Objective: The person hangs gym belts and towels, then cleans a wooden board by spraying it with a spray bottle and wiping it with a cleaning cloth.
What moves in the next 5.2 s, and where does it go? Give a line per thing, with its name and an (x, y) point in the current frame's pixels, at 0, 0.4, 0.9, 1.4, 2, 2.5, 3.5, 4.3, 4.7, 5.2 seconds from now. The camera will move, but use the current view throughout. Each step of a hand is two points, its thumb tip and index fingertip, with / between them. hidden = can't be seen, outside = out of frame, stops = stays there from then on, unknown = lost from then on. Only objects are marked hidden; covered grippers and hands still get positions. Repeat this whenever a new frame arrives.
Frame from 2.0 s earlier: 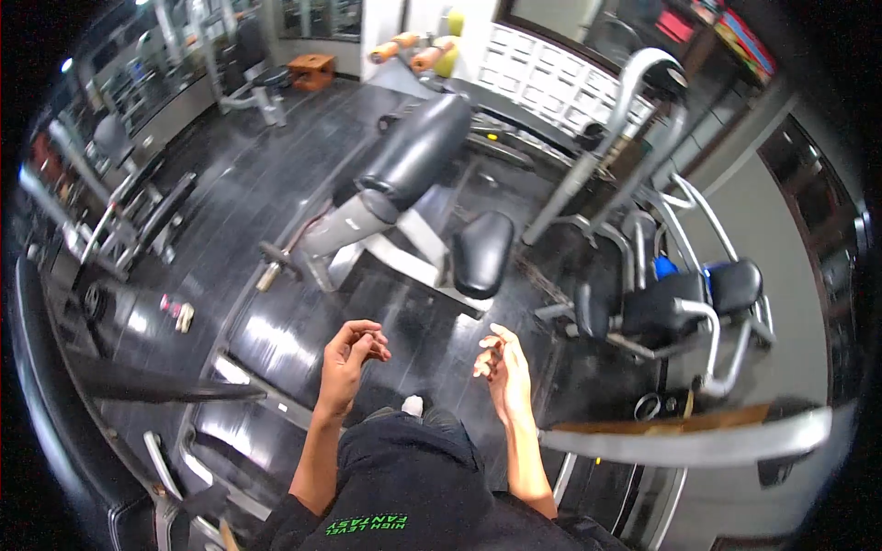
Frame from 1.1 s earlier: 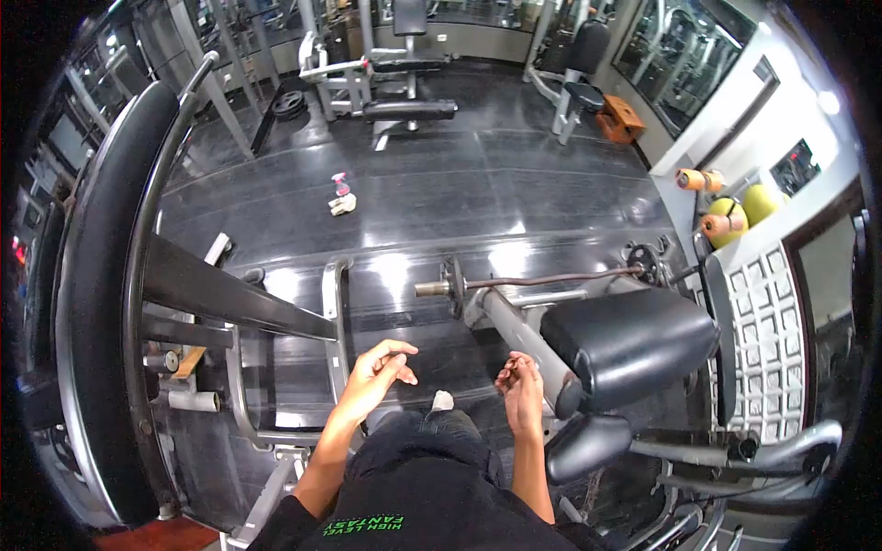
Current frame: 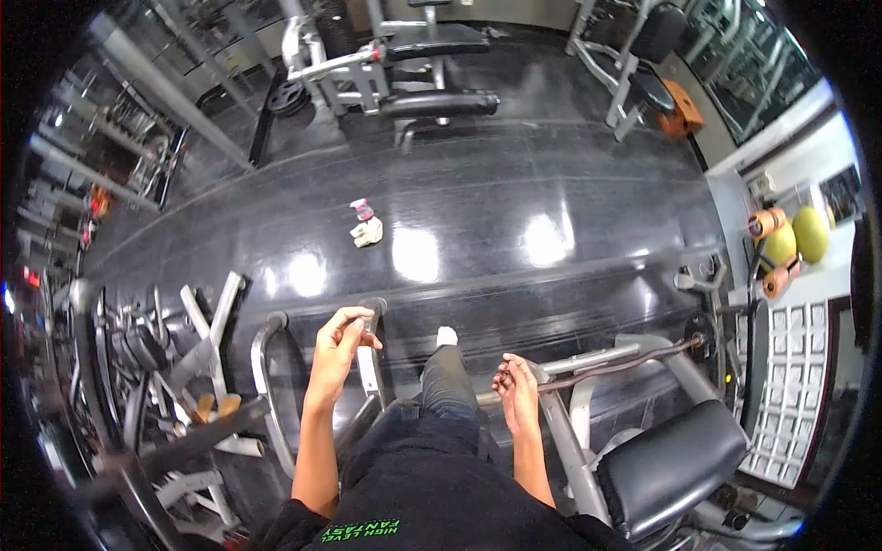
pink and white spray bottle: (362, 209) (362, 209) (362, 209) (362, 209) (362, 209) (362, 209) (362, 209) (353, 199) (324, 178) (315, 145)
cream cleaning cloth: (367, 231) (367, 231) (367, 231) (367, 231) (367, 231) (367, 231) (367, 231) (363, 230) (317, 200) (303, 167)
left hand: (362, 322)/(373, 317) (387, 227)/(397, 226) (342, 174)/(345, 172) (284, 162)/(286, 162) (289, 164)/(289, 171) (341, 212)/(339, 216) (376, 232)/(372, 233) (369, 230)/(367, 233) (341, 185)/(323, 193) (323, 133)/(300, 145)
right hand: (513, 363)/(506, 358) (533, 318)/(527, 313) (496, 243)/(492, 239) (389, 106)/(389, 107) (338, 97)/(336, 101) (334, 145)/(332, 149) (367, 209)/(360, 209) (358, 189)/(353, 192) (331, 166)/(318, 166) (301, 128)/(294, 134)

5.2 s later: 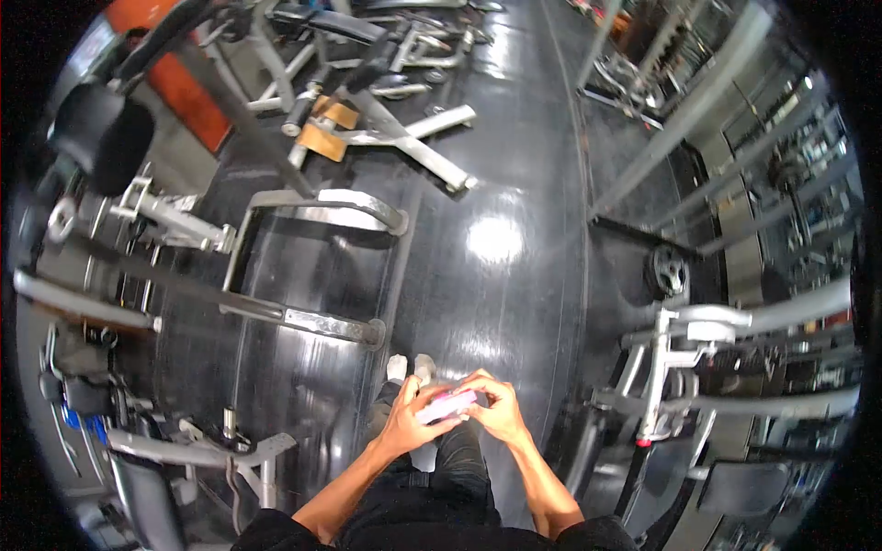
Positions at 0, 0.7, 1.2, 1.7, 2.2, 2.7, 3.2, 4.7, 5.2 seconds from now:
pink and white spray bottle: (446, 405) (308, 469) (234, 497) (222, 483) (177, 447) (157, 412) (140, 401) (91, 298) (74, 295)
cream cleaning cloth: (422, 379) (270, 457) (235, 449) (201, 409) (179, 382) (162, 362) (128, 344) (83, 278) (67, 288)
left hand: (457, 423)/(450, 388) (299, 484)/(278, 468) (218, 511)/(207, 499) (204, 501)/(194, 486) (153, 446)/(149, 438) (133, 404)/(136, 400) (119, 393)/(120, 390) (79, 293)/(80, 287) (66, 295)/(67, 287)
right hand: (455, 409)/(457, 392) (303, 455)/(292, 440) (221, 442)/(227, 450) (184, 395)/(185, 396) (161, 372)/(162, 364) (146, 346)/(147, 336) (118, 336)/(117, 325) (78, 272)/(81, 271) (63, 279)/(65, 279)

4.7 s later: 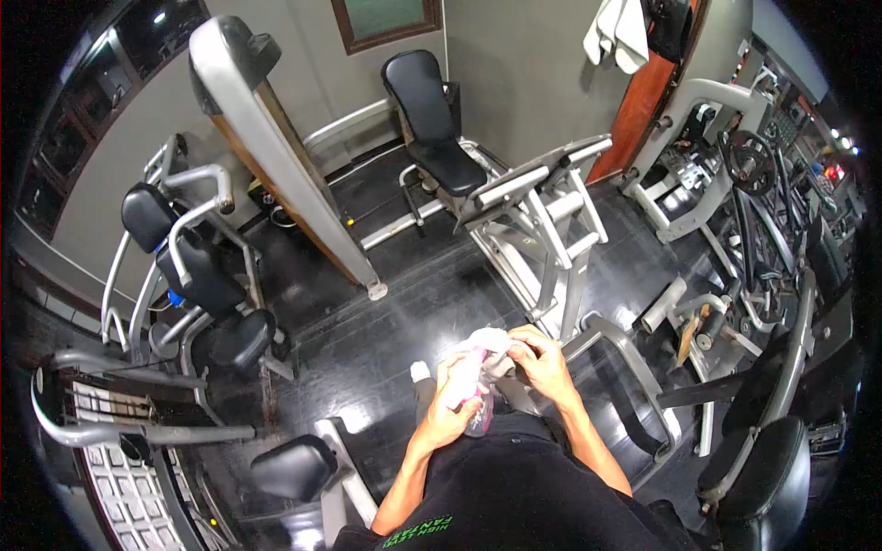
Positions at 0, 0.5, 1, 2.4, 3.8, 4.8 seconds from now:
pink and white spray bottle: (470, 390) (363, 259) (401, 167) (458, 155) (470, 144) (445, 160)
cream cleaning cloth: (492, 351) (359, 231) (405, 156) (489, 132) (525, 187) (530, 186)
left hand: (481, 398)/(472, 362) (370, 278)/(374, 249) (401, 181)/(418, 171) (481, 137)/(486, 138) (536, 176)/(542, 174) (515, 195)/(536, 184)
right hand: (507, 350)/(506, 340) (381, 228)/(381, 225) (405, 151)/(412, 145) (473, 152)/(490, 163) (480, 142)/(480, 145) (459, 162)/(463, 170)

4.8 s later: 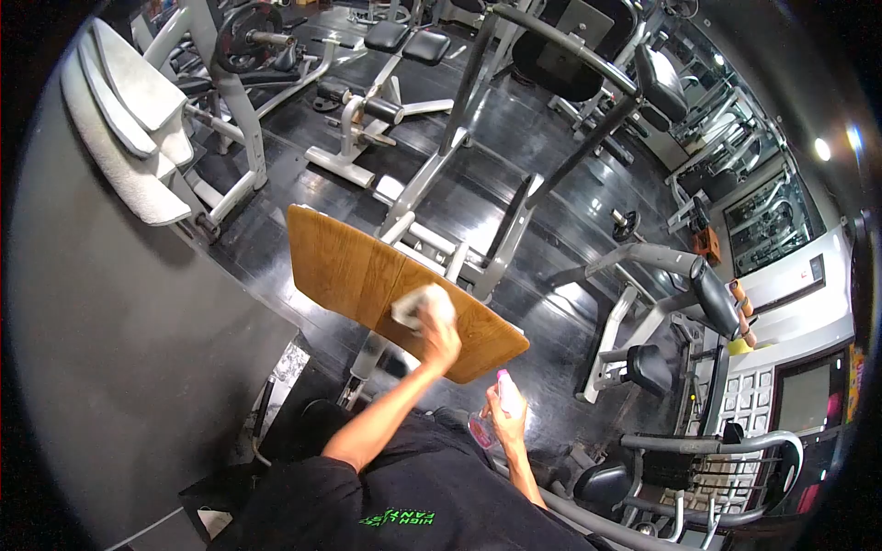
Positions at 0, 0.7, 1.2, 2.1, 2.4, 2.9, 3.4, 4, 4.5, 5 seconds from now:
pink and white spray bottle: (496, 409) (521, 433) (539, 427) (454, 362) (444, 354) (440, 360) (437, 363) (440, 358) (448, 361) (505, 389)
cream cleaning cloth: (425, 309) (479, 368) (501, 318) (325, 215) (315, 207) (300, 270) (303, 257) (310, 256) (320, 219) (422, 284)
left hand: (445, 322)/(425, 299) (460, 347)/(468, 347) (510, 333)/(515, 310) (316, 216)/(308, 193) (297, 194)/(290, 183) (301, 267)/(296, 265) (317, 259)/(309, 252) (301, 238)/(290, 241) (315, 208)/(299, 212) (438, 294)/(421, 284)
right hand: (489, 391)/(492, 382) (515, 416)/(516, 412) (533, 409)/(533, 409) (437, 352)/(439, 349) (428, 343)/(431, 341) (427, 348)/(429, 347) (422, 350)/(426, 350) (426, 349)/(426, 341) (436, 348)/(435, 338) (497, 372)/(497, 370)

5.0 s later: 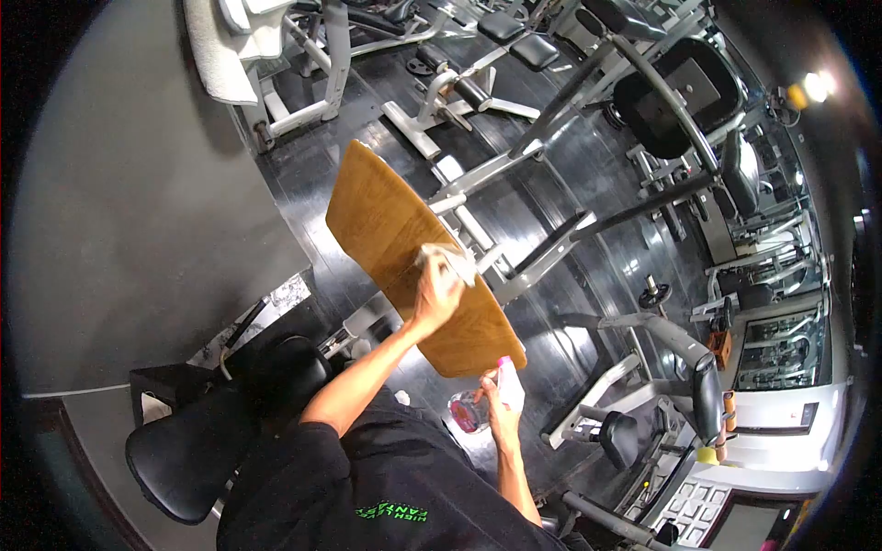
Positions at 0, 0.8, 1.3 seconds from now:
pink and white spray bottle: (488, 397) (501, 449) (490, 426)
cream cleaning cloth: (451, 263) (491, 305) (468, 307)
left hand: (461, 278)/(449, 262) (503, 311)/(490, 299) (466, 289)/(453, 277)
right hand: (487, 376)/(487, 374) (504, 428)/(505, 425) (488, 407)/(489, 403)

